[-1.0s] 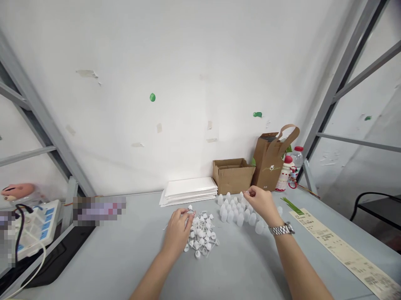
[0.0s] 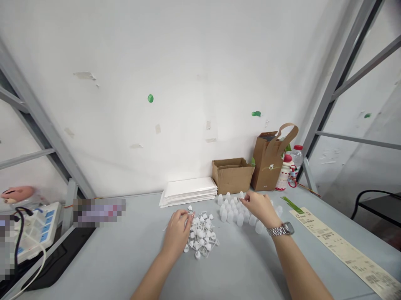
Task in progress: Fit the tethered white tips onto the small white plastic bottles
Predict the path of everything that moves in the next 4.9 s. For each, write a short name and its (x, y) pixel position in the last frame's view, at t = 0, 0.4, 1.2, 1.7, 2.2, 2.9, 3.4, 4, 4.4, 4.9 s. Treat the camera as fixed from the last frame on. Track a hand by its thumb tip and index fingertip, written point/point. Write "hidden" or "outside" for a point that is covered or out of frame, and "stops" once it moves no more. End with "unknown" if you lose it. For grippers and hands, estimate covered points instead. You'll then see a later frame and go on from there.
small white plastic bottle: (223, 215) (223, 215) (224, 217) (222, 221) (216, 217) (201, 222) (201, 221) (200, 223) (201, 221) (203, 220)
thin white plastic tether: hidden hidden hidden hidden (191, 223) (191, 216) (195, 214) stops
left hand: (190, 216)/(194, 219) (185, 212)/(186, 212) (187, 212)/(185, 200) (195, 223)/(194, 223) (192, 226)/(194, 225) (193, 214)/(193, 215) (197, 213)/(199, 214) (198, 215)/(199, 217) (197, 215)/(203, 214) (198, 216)/(204, 210)
right hand: (243, 198)/(247, 204) (241, 195)/(241, 197) (225, 209)/(225, 213) (222, 212)/(222, 216) (218, 217)/(216, 217) (199, 226)/(200, 226) (199, 225)/(200, 228) (197, 227)/(199, 228) (197, 224)/(198, 225) (200, 223)/(201, 224)

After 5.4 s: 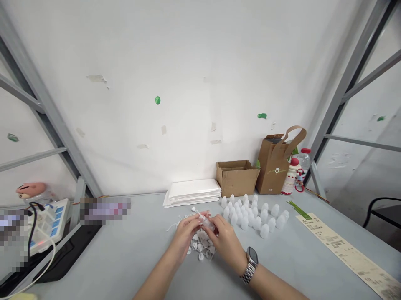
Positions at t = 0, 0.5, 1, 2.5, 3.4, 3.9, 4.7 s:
small white plastic bottle: (208, 223) (206, 222) (206, 220) (203, 219) (204, 221) (213, 210) (207, 216)
thin white plastic tether: (199, 214) (198, 213) (199, 210) (196, 209) (197, 212) (208, 203) (202, 209)
white needle tip cap: hidden hidden hidden hidden hidden (189, 224) (197, 216)
left hand: (204, 218)/(209, 213) (201, 218)/(208, 215) (199, 218)/(202, 209) (205, 221)/(204, 208) (200, 217)/(206, 210) (195, 228)/(193, 225) (199, 215)/(198, 214)
right hand: (205, 225)/(204, 225) (201, 225)/(207, 230) (203, 224)/(205, 229) (202, 226)/(203, 224) (201, 227)/(207, 226) (209, 215)/(213, 215) (210, 220)/(212, 219)

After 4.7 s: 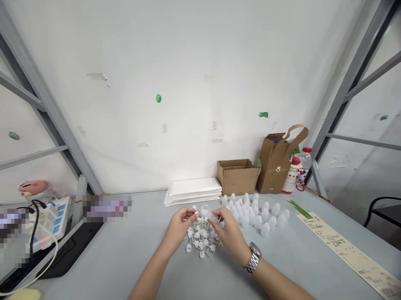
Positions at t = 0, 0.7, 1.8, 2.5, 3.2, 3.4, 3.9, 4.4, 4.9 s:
left hand: (200, 213)/(199, 212) (199, 213)/(200, 213) (203, 221)/(202, 211) (199, 212)/(199, 208) (196, 211)/(194, 206) (197, 210)/(197, 207) (200, 212)/(202, 225) (198, 212)/(198, 215) (199, 214)/(199, 217)
right hand: (211, 219)/(212, 217) (209, 223)/(209, 222) (208, 218)/(208, 221) (206, 220)/(207, 221) (208, 216)/(211, 227) (209, 214)/(211, 226) (212, 210)/(213, 223) (209, 216)/(207, 217) (209, 213)/(211, 231)

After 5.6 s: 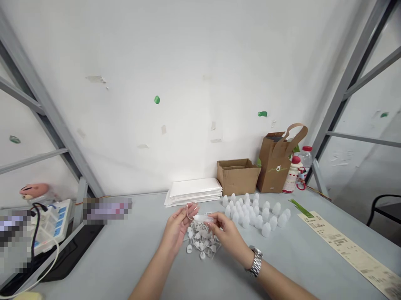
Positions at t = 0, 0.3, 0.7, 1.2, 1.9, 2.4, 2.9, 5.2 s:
small white plastic bottle: (204, 219) (207, 217) (207, 218) (206, 219) (205, 219) (154, 208) (157, 210) (157, 210)
thin white plastic tether: (189, 216) (192, 216) (193, 216) (193, 213) hidden hidden hidden (152, 208)
white needle tip cap: (196, 217) (198, 214) (199, 214) (198, 215) (197, 214) (154, 205) stops
left hand: (188, 207)/(192, 204) (191, 208)/(194, 202) (193, 208)/(195, 202) (196, 209)/(200, 204) (200, 212)/(201, 210) (160, 206)/(159, 202) (160, 211)/(147, 201) (128, 231)/(122, 213)
right hand: (207, 221)/(207, 222) (209, 219)/(208, 219) (209, 220)/(208, 220) (207, 222)/(209, 226) (207, 221)/(204, 222) (205, 229)/(203, 216) (205, 229)/(203, 216) (277, 274)/(263, 232)

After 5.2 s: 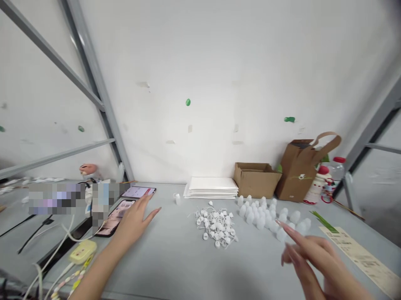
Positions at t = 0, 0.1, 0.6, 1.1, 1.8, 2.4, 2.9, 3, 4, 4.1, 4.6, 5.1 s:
small white plastic bottle: (249, 218) (249, 218) (249, 218) (251, 215) (240, 221) (237, 213) (228, 205) (226, 206) (220, 211) stops
thin white plastic tether: hidden hidden hidden hidden (199, 209) (199, 206) (200, 200) (203, 205) (205, 204) (207, 207) (208, 209) (208, 211)
left hand: (159, 209)/(154, 194) (172, 208)/(171, 198) (199, 193)/(199, 188) (197, 198)/(197, 198) (200, 209)/(199, 212) (199, 208)/(200, 210) (202, 206)/(203, 209) (206, 211)/(206, 214) (212, 205)/(209, 204) (213, 207)/(212, 207) (211, 217)/(211, 214) (209, 211)/(210, 214)
right hand: (293, 256)/(283, 222) (282, 234)/(277, 216) (252, 211)/(253, 211) (252, 210)/(252, 215) (242, 221)/(240, 221) (235, 213)/(233, 201) (224, 212)/(222, 208) (223, 215)/(221, 215) (220, 221)/(216, 215) stops

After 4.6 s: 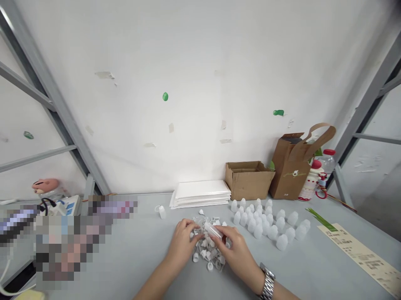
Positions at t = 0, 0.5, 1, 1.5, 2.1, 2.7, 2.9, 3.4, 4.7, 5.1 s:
thin white plastic tether: (197, 223) (197, 225) (194, 221) (196, 217) (200, 220) (201, 219) (203, 218) (200, 220) (198, 223) (199, 218)
left hand: (201, 233)/(201, 228) (198, 226)/(199, 229) (191, 215)/(190, 221) (199, 220)/(200, 219) (202, 221)/(208, 226) (204, 222)/(211, 221) (205, 224)/(211, 221) (204, 224)/(209, 221) (203, 224)/(210, 219) (205, 228)/(214, 220)
right hand: (213, 235)/(209, 230) (211, 238)/(207, 233) (213, 234)/(210, 231) (212, 239)/(210, 233) (210, 242)/(207, 237) (211, 237)/(208, 230) (213, 237)/(209, 231) (212, 238)/(208, 231) (214, 238)/(212, 245) (215, 239)/(212, 244)

